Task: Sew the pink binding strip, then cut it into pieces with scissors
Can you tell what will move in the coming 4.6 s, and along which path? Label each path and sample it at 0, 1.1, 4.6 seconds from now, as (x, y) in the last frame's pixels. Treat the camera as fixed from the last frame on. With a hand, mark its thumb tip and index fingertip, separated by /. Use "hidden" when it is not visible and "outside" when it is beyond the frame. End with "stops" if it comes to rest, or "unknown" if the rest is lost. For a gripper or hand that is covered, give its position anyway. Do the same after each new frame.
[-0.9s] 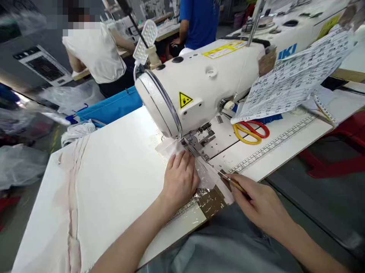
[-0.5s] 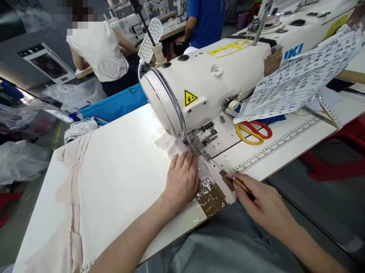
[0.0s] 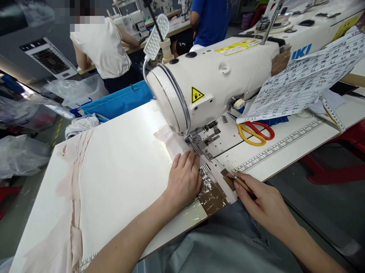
wooden-handled awl: (240, 182) (206, 168) (258, 227)
sheer pink fabric piece: (174, 143) (165, 132) (164, 140)
pink binding strip: (225, 189) (198, 162) (234, 162)
left hand: (198, 171)/(198, 156) (192, 160)/(192, 149) (210, 230)/(206, 222)
right hand: (237, 183)/(230, 178) (204, 173)/(196, 167) (243, 221)/(239, 212)

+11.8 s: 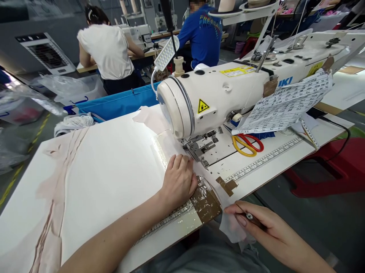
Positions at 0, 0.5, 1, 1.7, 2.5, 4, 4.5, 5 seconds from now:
wooden-handled awl: (246, 215) (240, 217) (235, 207) (251, 222) (267, 232) (199, 163) stops
sheer pink fabric piece: (217, 193) (209, 197) (208, 190) (210, 191) (220, 196) (201, 186) stops
left hand: (194, 172)/(192, 160) (184, 167)/(190, 158) (184, 163)/(188, 154) (194, 173)/(194, 161) (190, 168)/(191, 156) (185, 155)/(184, 154) (185, 154)/(183, 155) (183, 154)/(187, 154)
right hand: (236, 216)/(225, 213) (230, 215)/(214, 208) (223, 203)/(209, 198) (239, 217)/(225, 213) (254, 234)/(237, 222) (204, 168)/(199, 164) stops

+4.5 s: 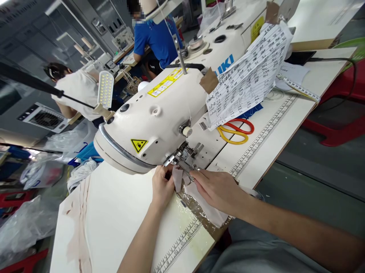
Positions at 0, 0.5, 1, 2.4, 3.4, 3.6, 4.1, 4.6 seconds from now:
wooden-handled awl: (190, 175) (190, 176) (272, 240) (244, 208) (220, 193) (215, 190) (209, 185) (205, 189)
sheer pink fabric piece: (201, 199) (201, 199) (224, 208) (220, 207) (210, 200) (211, 203) (207, 202) (202, 208)
left hand: (176, 170)/(175, 172) (174, 171)/(178, 170) (178, 177)/(185, 173) (178, 182)/(185, 169) (176, 179)/(184, 172) (175, 178)/(181, 170) (177, 179)/(184, 171) (177, 180)/(181, 169)
right hand: (199, 179)/(191, 176) (199, 179)/(191, 173) (268, 242)/(249, 236) (236, 214)/(229, 210) (216, 196)/(212, 196) (211, 192)/(206, 191) (206, 188)/(202, 188) (203, 189)/(196, 186)

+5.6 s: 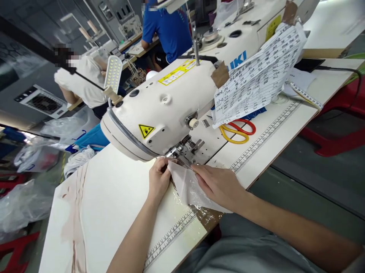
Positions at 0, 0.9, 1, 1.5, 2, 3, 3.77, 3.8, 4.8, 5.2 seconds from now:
wooden-handled awl: (193, 169) (190, 167) (190, 167) (190, 167) (189, 167) (190, 168) (222, 201) (223, 202) (212, 190) (209, 190)
sheer pink fabric piece: (191, 188) (189, 187) (189, 187) (189, 187) (190, 188) (190, 189) (202, 202) (202, 201) (203, 197) (203, 198)
left hand: (173, 162)/(176, 164) (172, 162)/(176, 164) (173, 163)/(176, 164) (172, 163)/(176, 164) (171, 166)/(174, 162) (173, 166)/(180, 164) (183, 180)/(186, 166) (183, 180)/(186, 166) (188, 182)/(186, 164) (189, 184)/(187, 168)
right hand: (199, 174)/(192, 167) (198, 174)/(190, 167) (199, 174)/(191, 167) (197, 174)/(190, 168) (196, 175)/(189, 167) (198, 174)/(191, 166) (230, 204)/(217, 199) (231, 205)/(217, 199) (217, 191)/(207, 185) (215, 191)/(204, 185)

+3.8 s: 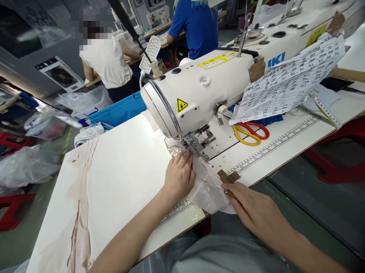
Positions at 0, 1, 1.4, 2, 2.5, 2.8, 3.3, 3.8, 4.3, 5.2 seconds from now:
wooden-handled awl: (227, 191) (218, 180) (215, 179) (208, 173) (209, 178) (216, 174) (230, 170) (231, 171) (232, 170) (198, 168)
sheer pink fabric piece: (206, 188) (207, 184) (208, 186) (201, 178) (196, 175) (199, 172) (178, 153) (174, 149) (172, 145) (165, 137)
pink binding strip: hidden hidden hidden hidden hidden hidden (221, 187) (221, 187) (221, 187) (194, 162)
left hand: (191, 167)/(195, 155) (195, 170)/(196, 154) (196, 171)/(196, 157) (192, 166)/(191, 153) (183, 162)/(187, 151) (195, 169)/(194, 156) (193, 170)/(195, 158) (197, 171)/(196, 158) (198, 172)/(195, 157) (189, 162)/(191, 152)
right hand: (235, 195)/(222, 188) (224, 181)/(214, 175) (221, 180)/(211, 175) (212, 173)/(204, 169) (213, 179)/(203, 174) (219, 176)/(210, 171) (228, 171)/(221, 165) (228, 172)/(221, 166) (228, 171)/(222, 165) (197, 172)/(192, 167)

